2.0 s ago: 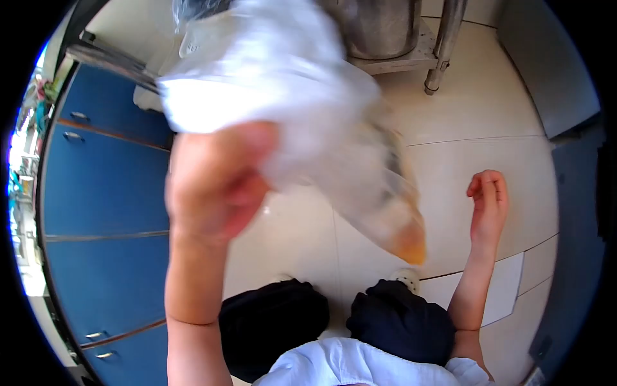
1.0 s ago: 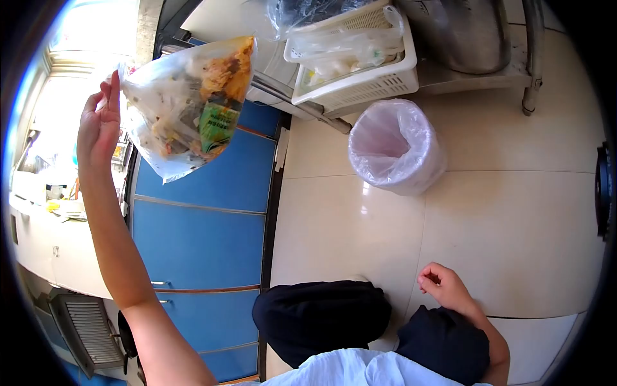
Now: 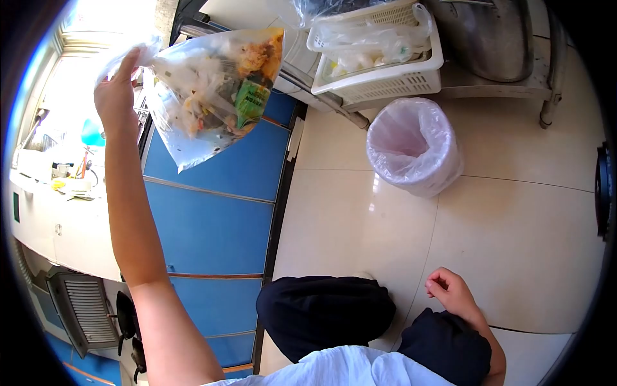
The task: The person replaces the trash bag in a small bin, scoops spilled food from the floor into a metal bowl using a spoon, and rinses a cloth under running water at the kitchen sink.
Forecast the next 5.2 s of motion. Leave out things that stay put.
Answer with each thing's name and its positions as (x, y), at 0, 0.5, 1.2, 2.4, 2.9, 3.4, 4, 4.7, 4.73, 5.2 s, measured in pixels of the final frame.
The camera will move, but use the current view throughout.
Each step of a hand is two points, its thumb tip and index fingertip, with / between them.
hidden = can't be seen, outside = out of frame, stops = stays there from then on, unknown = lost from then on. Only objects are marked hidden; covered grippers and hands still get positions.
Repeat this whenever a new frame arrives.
small clear bag of food scraps: (210, 92) (186, 100) (174, 99) (345, 108) (410, 133) (411, 135) (398, 136) (342, 132) (345, 132) (328, 156)
translucent used trash bag: (412, 144) (412, 144) (412, 144) (412, 144) (412, 144) (390, 138) (354, 139) (316, 117) (319, 114) (356, 98)
left hand: (136, 49)/(132, 54) (113, 70)/(129, 55) (101, 77)/(119, 67) (287, 53)/(290, 55) (412, 114)/(400, 105) (367, 157)/(375, 161) (344, 131)/(348, 136) (246, 103)/(253, 96) (244, 99)/(252, 93) (175, 88)/(186, 68)

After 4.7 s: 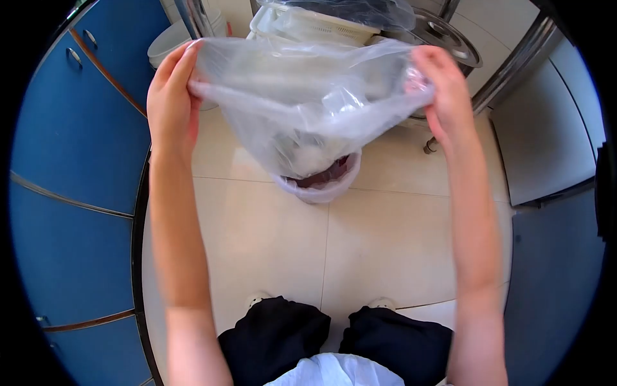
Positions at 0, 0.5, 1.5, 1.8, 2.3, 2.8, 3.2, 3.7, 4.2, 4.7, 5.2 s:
small clear bag of food scraps: (318, 133) (371, 160) hidden hidden hidden hidden hidden hidden hidden hidden hidden
translucent used trash bag: (310, 104) (377, 104) (460, 209) (465, 201) (451, 214) (454, 217) (456, 221) (451, 225) (445, 216) (431, 213) (438, 214)
left hand: (188, 49)/(197, 45) outside (373, 194)/(374, 182) (318, 196)/(315, 197) (407, 183)/(408, 192) (423, 201)/(425, 199) (426, 200)/(426, 195) (405, 231)/(429, 198) (397, 196)/(397, 189) (372, 234)/(359, 242) (399, 198)/(401, 203)
right hand: (432, 46)/(427, 50) (576, 81)/(569, 73) (462, 208)/(462, 196) (473, 207)/(472, 207) (426, 210)/(425, 209) (427, 206)/(427, 193) (425, 218)/(425, 214) (428, 188)/(425, 179) (409, 205)/(403, 195) (421, 199)/(419, 196) (418, 212)/(413, 205)

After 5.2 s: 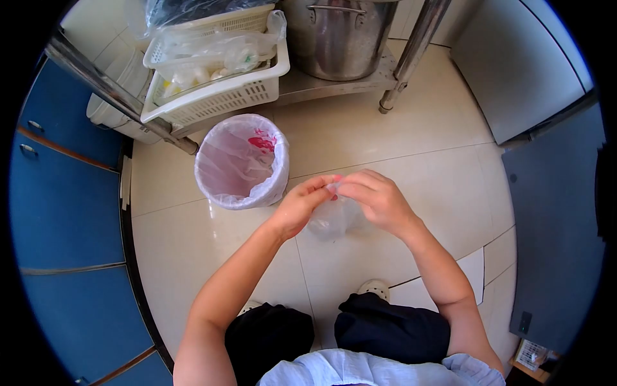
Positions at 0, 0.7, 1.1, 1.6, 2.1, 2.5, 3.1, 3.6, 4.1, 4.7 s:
translucent used trash bag: (333, 216) (336, 216) (343, 222) (347, 217) (328, 209) (296, 211) (287, 228) (356, 220) (472, 273) (483, 273)
left hand: (330, 184)/(339, 187) (335, 196)/(326, 196) (332, 210)/(336, 206) (333, 202)/(323, 205) (326, 226)/(320, 225) (331, 225)/(325, 222) (355, 230)/(347, 219) (405, 134)/(453, 131) (410, 136)/(447, 147) (476, 153)/(503, 182)
right hand: (357, 194)/(346, 190) (353, 203)/(351, 203) (342, 198)/(331, 193) (352, 186)/(351, 184) (354, 197)/(352, 189) (345, 215)/(337, 201) (364, 216)/(355, 206) (435, 229)/(433, 213) (507, 271)/(513, 266) (510, 277)/(516, 269)

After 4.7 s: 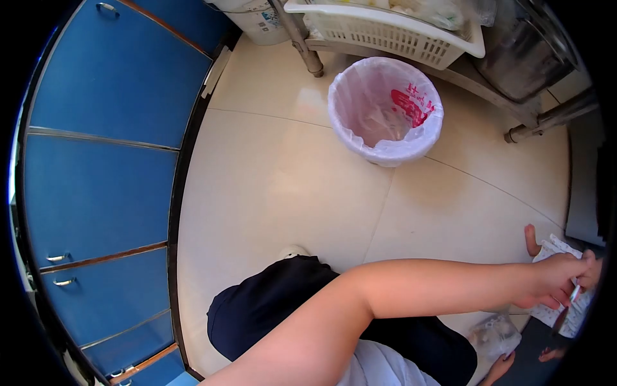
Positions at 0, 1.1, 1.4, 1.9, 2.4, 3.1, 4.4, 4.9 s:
clear empty plastic bag: outside outside outside outside outside hidden (402, 112) (423, 164)
metal spoon with white handle: (568, 303) (434, 249) (334, 207) (267, 179) (287, 151) (229, 206) (390, 360) (334, 269)

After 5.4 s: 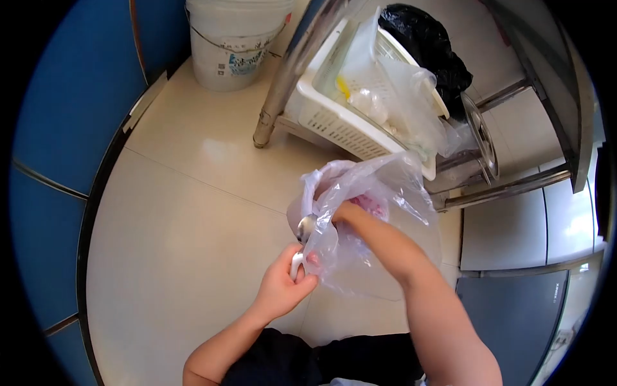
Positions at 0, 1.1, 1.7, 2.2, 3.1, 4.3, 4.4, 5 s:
small pink bin with red-printed liner: (333, 201) (333, 201) (323, 220) (317, 220) (369, 214) stops
clear empty plastic bag: (371, 222) (343, 226) (324, 218) (319, 220) (372, 209) stops
metal spoon with white handle: (301, 247) (269, 217) (292, 162) (250, 204) (393, 307) outside hidden hidden
left hand: (316, 274)/(314, 257) (287, 225)/(280, 224) (298, 179)/(299, 177) (265, 210)/(261, 209) (395, 306)/(400, 313) outside outside unknown
right hand: (321, 215)/(313, 209) (398, 255)/(395, 237) (374, 202)/(357, 213) (380, 222)/(366, 230) (431, 337)/(435, 324) unknown

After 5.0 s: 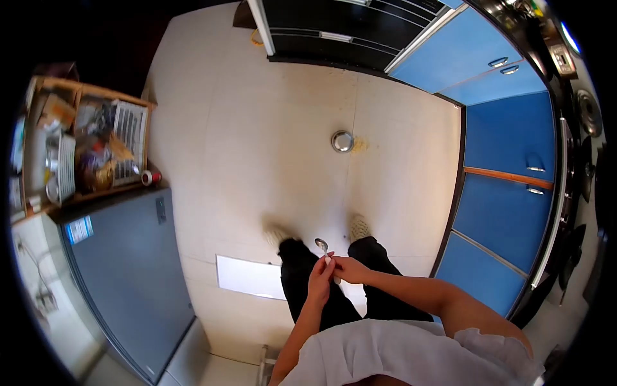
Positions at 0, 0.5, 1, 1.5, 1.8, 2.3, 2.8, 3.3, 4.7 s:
metal spoon with white handle: (328, 259) (292, 159) (353, 155) (353, 155) (340, 139) (345, 150) (344, 151) (350, 159) (342, 147)
small metal bowl: (342, 141) (342, 141) (342, 141) (343, 142) (328, 129) (328, 133) (329, 139) (333, 129) (338, 137)
yellow food crumbs: (360, 145) (360, 145) (360, 145) (360, 145) (360, 145) (360, 145) (360, 145) (360, 145) (342, 139)
left hand: (330, 260)/(333, 254) (302, 151)/(305, 155) (337, 134)/(336, 130) (345, 138)/(345, 131) (330, 113)/(336, 122) (332, 115)/(340, 125) (331, 123)/(335, 128) (335, 129)/(337, 119) (337, 132)/(341, 125)
right hand: (330, 270)/(329, 264) (293, 168)/(295, 164) (346, 158)/(344, 160) (346, 155)/(349, 153) (338, 144)/(339, 140) (338, 148)/(337, 148) (335, 148)/(334, 150) (345, 158)/(343, 157) (339, 152)/(342, 151)

